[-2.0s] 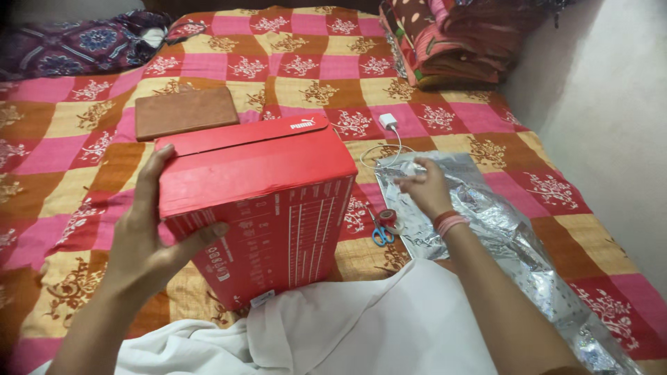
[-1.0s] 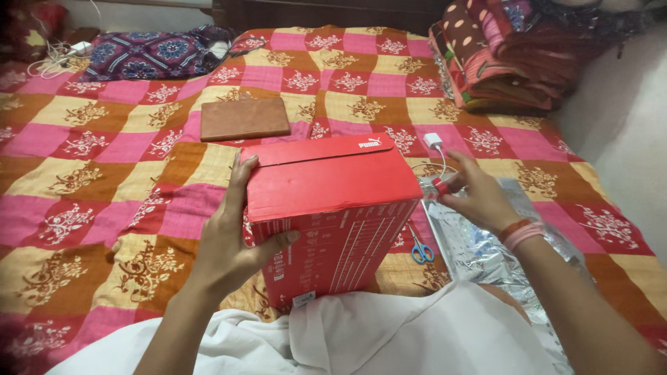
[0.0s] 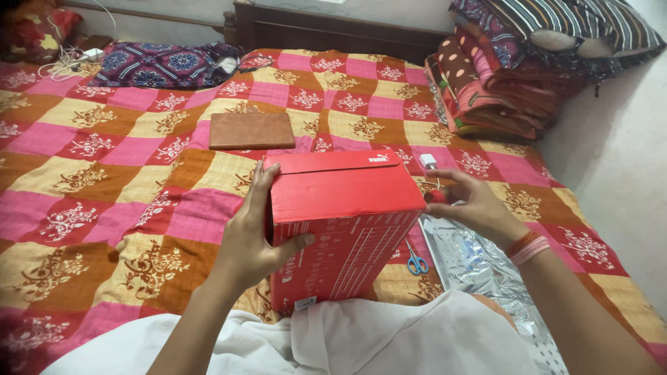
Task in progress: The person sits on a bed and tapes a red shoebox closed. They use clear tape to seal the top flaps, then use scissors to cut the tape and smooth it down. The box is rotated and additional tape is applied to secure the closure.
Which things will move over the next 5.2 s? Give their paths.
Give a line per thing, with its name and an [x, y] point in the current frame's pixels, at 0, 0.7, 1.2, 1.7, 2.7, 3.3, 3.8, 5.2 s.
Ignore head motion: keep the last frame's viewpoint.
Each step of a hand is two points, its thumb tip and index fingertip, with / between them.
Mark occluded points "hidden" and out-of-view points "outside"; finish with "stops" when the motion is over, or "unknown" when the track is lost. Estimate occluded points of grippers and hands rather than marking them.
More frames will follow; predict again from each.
red tape roll: [438, 197] [416, 128] [282, 147] [291, 166] [266, 162] [264, 159] [295, 142] [283, 173]
clear tape roll: hidden [399, 124] [267, 134] [265, 147] [226, 186] [225, 213] [224, 243] hidden
left hand: [312, 237]/[272, 163] [322, 241]/[282, 162] [314, 243]/[271, 165] [267, 168]/[269, 164] [214, 190]/[227, 190] [227, 231]/[229, 235] [315, 207]/[266, 161] [252, 188]/[240, 167]
right hand: [429, 213]/[425, 183] [414, 136]/[409, 121] [287, 135]/[277, 129] [284, 155]/[273, 151] [268, 149]/[262, 141] [267, 144]/[261, 138] [297, 130]/[303, 112] [278, 177]/[279, 124]

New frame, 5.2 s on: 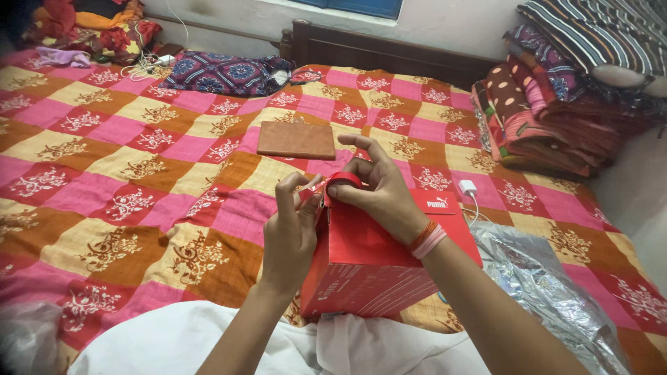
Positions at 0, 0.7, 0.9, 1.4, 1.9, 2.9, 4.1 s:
red tape roll: [343, 186] [354, 188] [358, 186] [364, 182] [370, 181] [366, 188] [388, 195]
left hand: [311, 197]/[302, 177] [306, 190]/[306, 189] [301, 187]/[303, 191] [291, 183]/[304, 194] [311, 188]/[309, 180] [313, 193]/[312, 192] [332, 211]/[333, 205]
right hand: [335, 190]/[339, 140] [348, 194]/[354, 138] [353, 194]/[357, 137] [354, 195]/[349, 164] [347, 184]/[346, 173] [340, 189]/[340, 181] [361, 199]/[363, 193]

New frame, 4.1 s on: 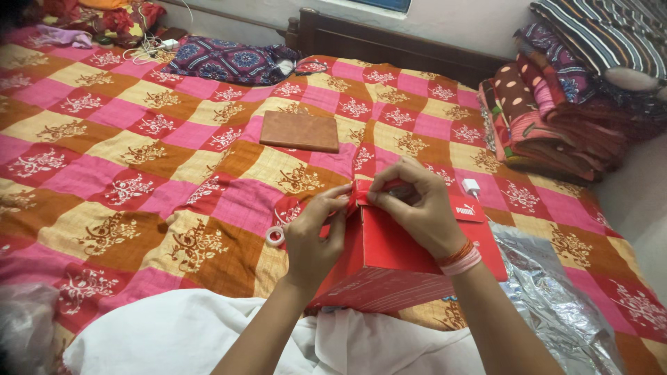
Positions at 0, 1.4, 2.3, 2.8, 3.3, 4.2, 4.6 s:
red Puma shoebox: [406, 245] [406, 238] [413, 240] [433, 234] [439, 231] [432, 244] [421, 255]
red tape roll: [401, 192] hidden [411, 181] stops
blue-handled scissors: hidden [456, 287] [456, 287] [456, 287] [447, 282] [522, 198] [427, 234]
left hand: [343, 205]/[344, 199] [383, 252]/[346, 178] [405, 227]/[370, 177] [391, 218]/[363, 164] [381, 210]/[364, 162] [379, 221]/[357, 163] [396, 231]/[361, 157]
right hand: [374, 194]/[376, 188] [406, 189]/[378, 180] [410, 195]/[392, 163] [461, 224]/[466, 220] [443, 286]/[451, 283] [501, 212]/[464, 205] [427, 220]/[412, 256]

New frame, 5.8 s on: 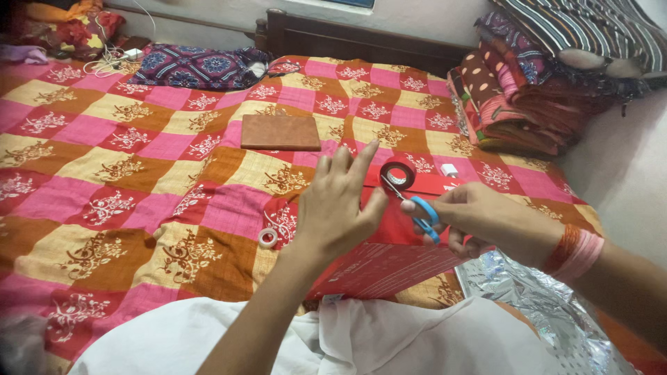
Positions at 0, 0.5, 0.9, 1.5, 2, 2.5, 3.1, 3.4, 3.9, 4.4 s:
red Puma shoebox: [396, 237] [410, 229] [410, 229] [410, 229] [410, 229] [410, 229] [411, 228] [401, 231] stops
red tape roll: [397, 174] [372, 147] [396, 144] [399, 153] [395, 149] [394, 146] [389, 157] [412, 136] [397, 136] [394, 137]
blue-handled scissors: [415, 210] [431, 197] [407, 201] [397, 202] [405, 204] [504, 166] [435, 138] [459, 127] [441, 127] [437, 126]
left hand: [384, 192]/[371, 139] [377, 144]/[372, 146] [391, 138]/[391, 138] [401, 153]/[394, 148] [393, 146]/[385, 144] [390, 143]/[384, 141] [356, 148]/[367, 141] [353, 184]/[354, 155] [335, 186]/[319, 165] [365, 222]/[332, 191]
right hand: [413, 207]/[437, 243] [424, 209]/[428, 222] [394, 220]/[426, 219] [391, 212]/[414, 214] [396, 213]/[412, 218] [462, 186]/[468, 159] [402, 155]/[414, 141] [428, 133]/[434, 130] [414, 134]/[422, 130] [410, 135]/[418, 130]

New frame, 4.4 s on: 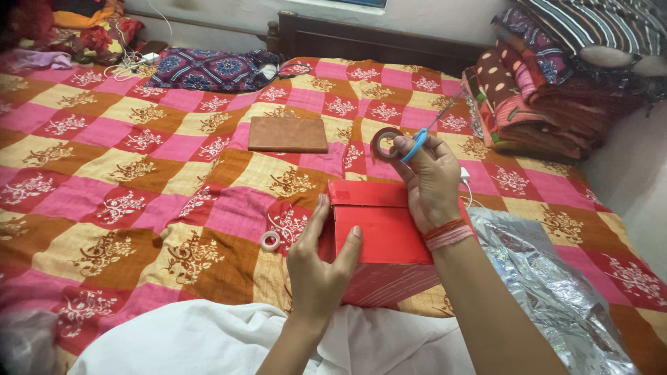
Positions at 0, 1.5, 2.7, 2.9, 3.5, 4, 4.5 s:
red Puma shoebox: [377, 246] [394, 253] [375, 245] [368, 245] [357, 246] stops
red tape roll: [388, 144] [414, 177] [404, 208] [407, 208] [407, 196] [400, 207] [396, 215]
blue-handled scissors: [422, 135] [448, 172] [415, 192] [421, 190] [427, 174] [414, 188] [412, 195]
left hand: [355, 231]/[324, 198] [396, 188]/[380, 190] [371, 195]/[373, 199] [377, 187]/[380, 188] [371, 194]/[373, 190] [367, 198]/[379, 191] [371, 218]/[374, 213]
right hand: [406, 142]/[416, 136] [422, 176]/[452, 168] [409, 214]/[429, 184] [414, 212]/[434, 186] [421, 191]/[441, 164] [409, 203]/[429, 178] [403, 211]/[428, 189]

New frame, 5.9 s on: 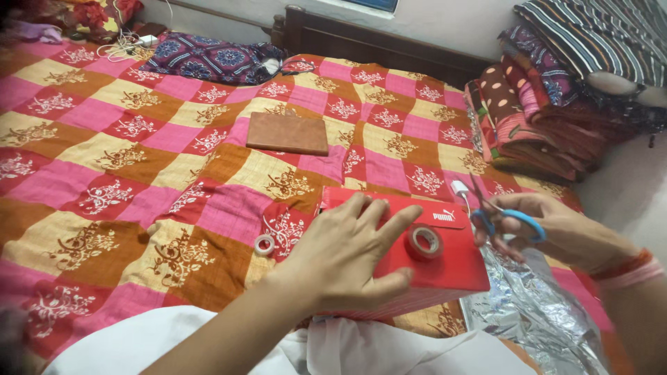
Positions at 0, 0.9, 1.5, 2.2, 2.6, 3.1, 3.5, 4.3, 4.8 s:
red Puma shoebox: [404, 255] [395, 257] [395, 265] [401, 254] [404, 252] [397, 256] [397, 254] [404, 249] [401, 244]
red tape roll: [424, 242] [424, 242] [424, 242] [424, 242] [424, 242] [424, 242] [424, 242] [444, 269] [435, 268]
blue-handled scissors: [497, 215] [470, 236] [463, 237] [479, 213] [431, 249] [434, 239] [448, 284] [486, 234] [452, 222]
left hand: [403, 275]/[402, 209] [447, 288]/[402, 238] [445, 297]/[407, 236] [441, 286]/[407, 218] [430, 293]/[402, 192] [412, 290]/[406, 211] [413, 289]/[401, 209] [451, 270]/[388, 186] [443, 285]/[386, 186]
right hand: [499, 221]/[475, 229] [483, 255]/[502, 220] [478, 253]/[508, 220] [482, 252]/[467, 208] [451, 275]/[439, 228] [443, 262]/[451, 212] [461, 298]/[453, 236] [490, 243]/[484, 255] [462, 229]/[455, 243]

